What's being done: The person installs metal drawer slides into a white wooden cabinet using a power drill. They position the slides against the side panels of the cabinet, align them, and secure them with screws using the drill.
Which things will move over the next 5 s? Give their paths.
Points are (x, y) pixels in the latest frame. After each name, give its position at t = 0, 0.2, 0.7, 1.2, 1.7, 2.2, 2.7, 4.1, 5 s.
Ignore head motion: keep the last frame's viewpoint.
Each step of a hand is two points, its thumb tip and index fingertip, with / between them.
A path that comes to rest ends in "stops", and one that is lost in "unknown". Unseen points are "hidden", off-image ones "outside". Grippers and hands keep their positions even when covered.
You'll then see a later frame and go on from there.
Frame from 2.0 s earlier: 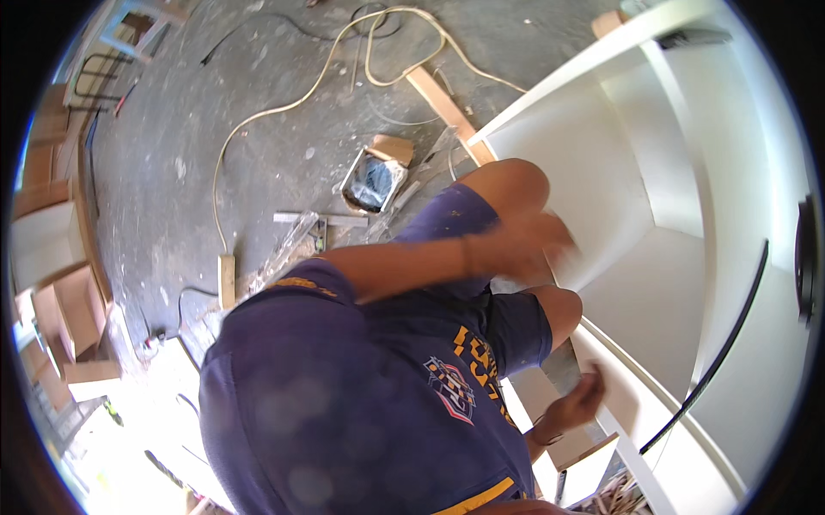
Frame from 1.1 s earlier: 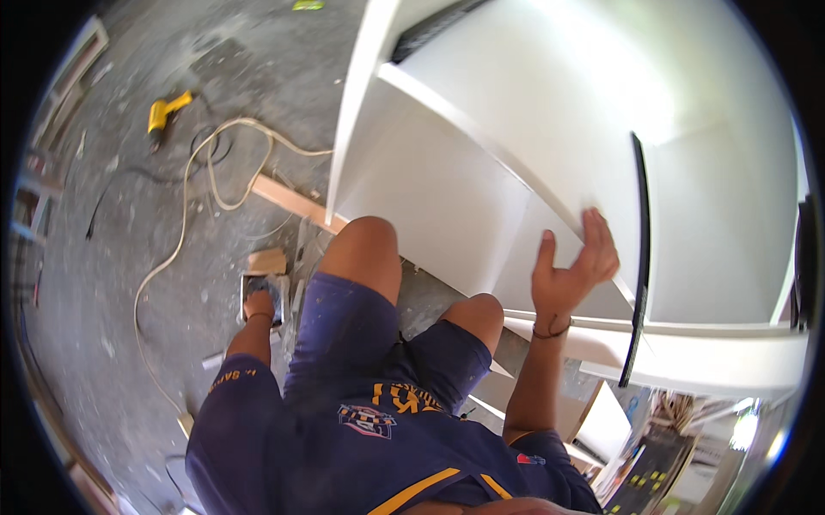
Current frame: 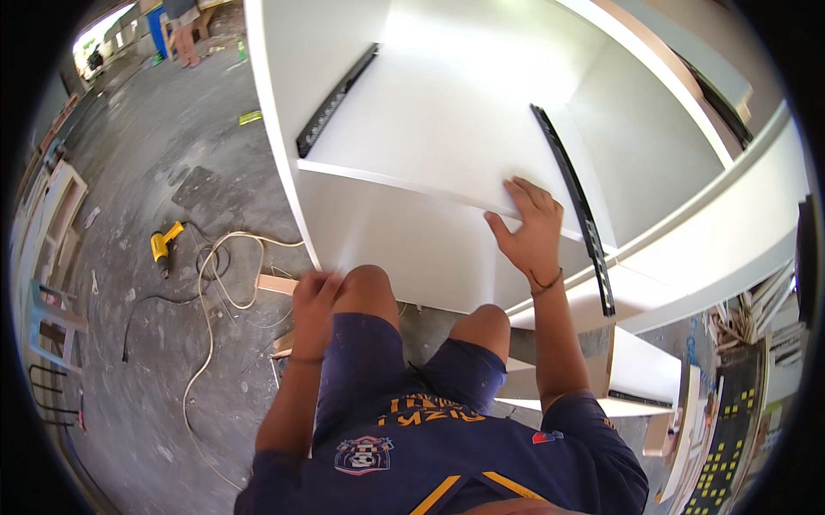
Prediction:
black metal drawer slide: (579, 203) (579, 203) (579, 203) (579, 203) (580, 208) (604, 224) (609, 215) (603, 189) (606, 198)
left hand: (336, 278)/(336, 283) (505, 167)/(500, 170) (631, 245)/(626, 247) (630, 228)/(624, 230) (613, 223)/(608, 221) (610, 167)/(612, 174) (600, 191)/(605, 189) (591, 183)/(595, 174) (591, 184)/(594, 177)
right hand: (492, 216)/(509, 186) (497, 217)/(512, 189) (626, 260)/(635, 250) (650, 305)/(652, 302) (597, 301)/(587, 315) (616, 313)/(617, 323) (619, 288)/(622, 305) (613, 255)/(617, 263) (619, 279)/(621, 287)

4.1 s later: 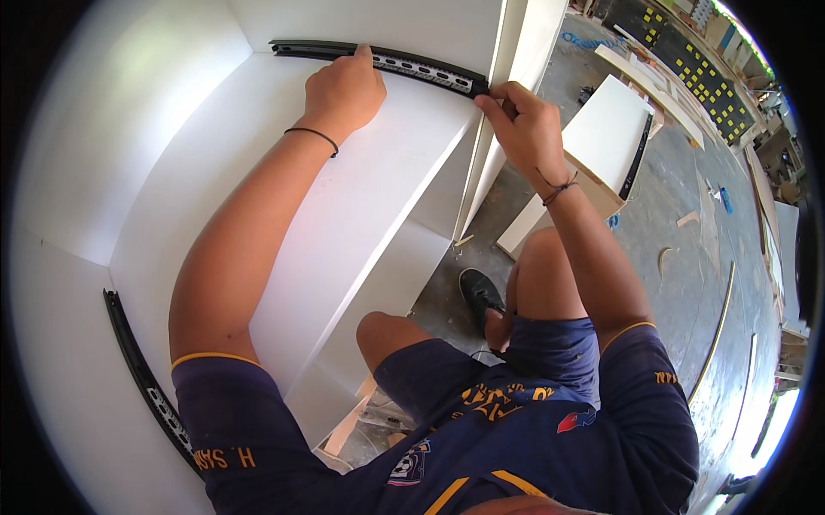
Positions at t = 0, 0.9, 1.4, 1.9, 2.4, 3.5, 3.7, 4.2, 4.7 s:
black metal drawer slide: (383, 59) (398, 62) (391, 58) (369, 58) (376, 61) (395, 63) stops
left hand: (367, 71)/(358, 59) (369, 72)/(361, 62) (361, 66)/(358, 44) (337, 66)/(343, 42) (342, 65)/(349, 41) (363, 73)/(358, 48) (363, 71)/(358, 45) (370, 71)/(367, 47) (362, 74)/(359, 50)
right hand: (482, 101)/(493, 100) (517, 112)/(525, 114) (560, 191)/(547, 172) (579, 268)/(576, 264) (551, 268)/(551, 263) stops

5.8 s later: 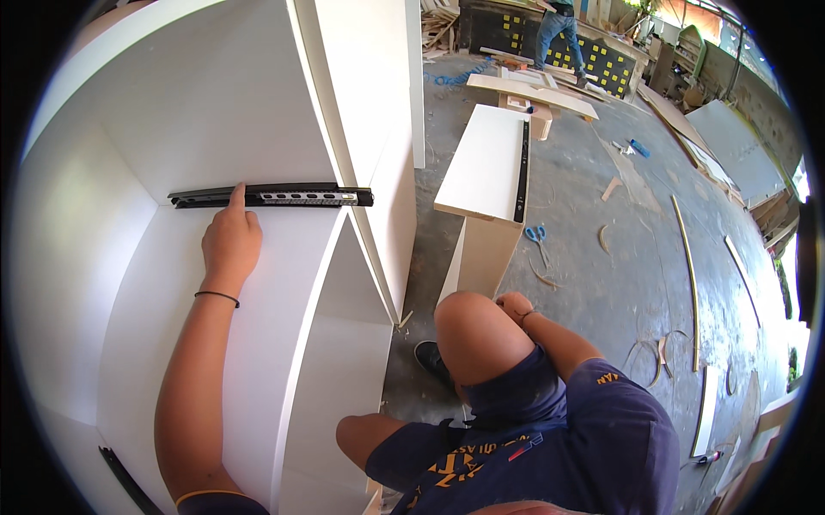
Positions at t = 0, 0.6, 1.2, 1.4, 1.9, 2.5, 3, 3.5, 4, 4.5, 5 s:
left hand: (243, 212)/(238, 183) (247, 211)/(241, 184) (244, 202)/(240, 186) (250, 196)/(251, 191) (260, 208)/(240, 203) (259, 213)/(243, 210) (267, 207)/(248, 187) (271, 210)/(261, 189) (266, 207)/(264, 184) (266, 203)/(263, 187) (271, 202)/(264, 184)
right hand: (498, 307)/(496, 307) (497, 307)/(500, 308) (523, 285)/(522, 282) (485, 247)/(480, 235) (384, 202)/(378, 182) (365, 206)/(360, 183) (369, 203)/(368, 178) (368, 207)/(367, 188) (364, 199)/(351, 186) (367, 199)/(353, 182) (367, 199)/(356, 181)

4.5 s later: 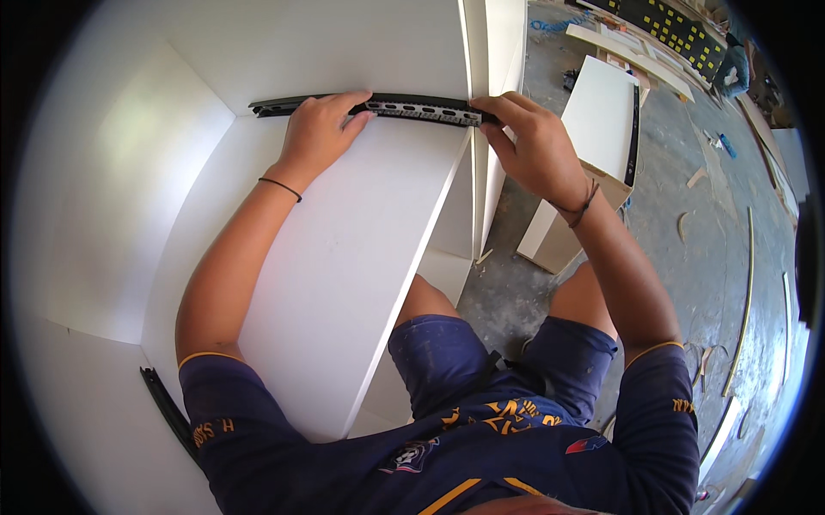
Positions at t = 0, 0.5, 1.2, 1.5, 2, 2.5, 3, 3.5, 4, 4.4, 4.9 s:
black metal drawer slide: (374, 104) (376, 105) (370, 103) (365, 103) stops
black and green cordless drill: (608, 297) (608, 297) (608, 297) (608, 297) (608, 297) (608, 297) (608, 297) (608, 297) (608, 297) (611, 302) (628, 350)
right hand: (489, 126)/(477, 105) (491, 126)/(481, 105) (475, 118)/(484, 102) (469, 119)/(486, 102) (467, 117)/(481, 101) (456, 116)/(480, 91) (520, 138)/(544, 111) (635, 328)/(639, 327) (599, 310)/(600, 305) (593, 317)/(596, 310) (633, 319)/(643, 310)

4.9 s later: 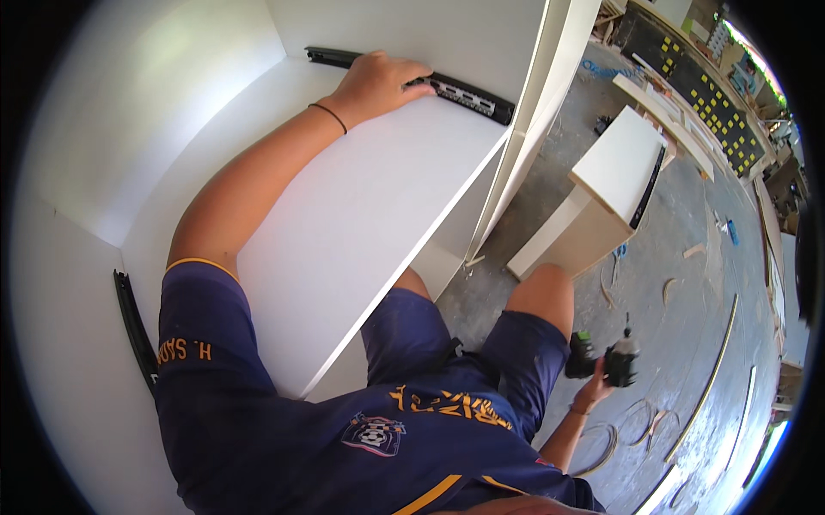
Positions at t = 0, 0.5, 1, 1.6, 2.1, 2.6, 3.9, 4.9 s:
black and green cordless drill: (606, 360) (636, 330) (536, 253) (563, 268) (587, 246) (583, 263) (507, 313) (510, 242)
small metal screw: hidden (659, 225) (494, 132) (532, 135) (553, 138) (553, 160) (469, 196) (483, 132)
left hand: (428, 95)/(425, 74) (434, 90)/(428, 70) (428, 91)/(422, 73) (428, 94)/(425, 74) (442, 82)/(426, 70) (449, 83)/(433, 69) (429, 95)/(424, 74) (437, 92)/(429, 74)
right hand: (602, 358)/(612, 353) (614, 327)/(640, 297) (543, 274)/(553, 198) (532, 282)/(560, 247) (567, 255)/(580, 229) (567, 269)/(568, 253) (484, 323)/(525, 266) (508, 262)/(533, 189)

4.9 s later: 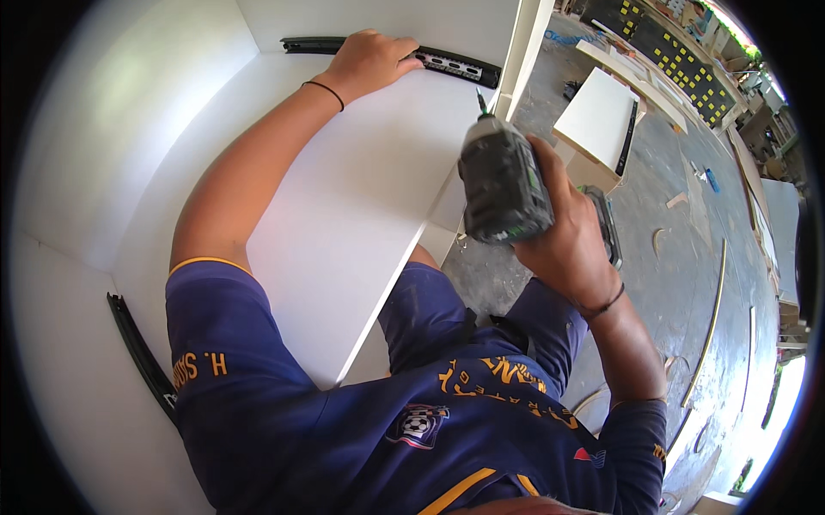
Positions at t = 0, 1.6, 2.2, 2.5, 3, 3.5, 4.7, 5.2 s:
black and green cordless drill: (518, 191) (480, 140) (478, 139) (477, 141) (473, 140) (471, 139) (467, 136) (481, 132)
right hand: (517, 212)/(533, 139) (493, 150)/(495, 104) (492, 148)/(495, 111) (487, 151)/(492, 112) (482, 148)/(490, 107) (484, 144)/(489, 105) (480, 140)/(487, 105) (497, 130)/(502, 110)

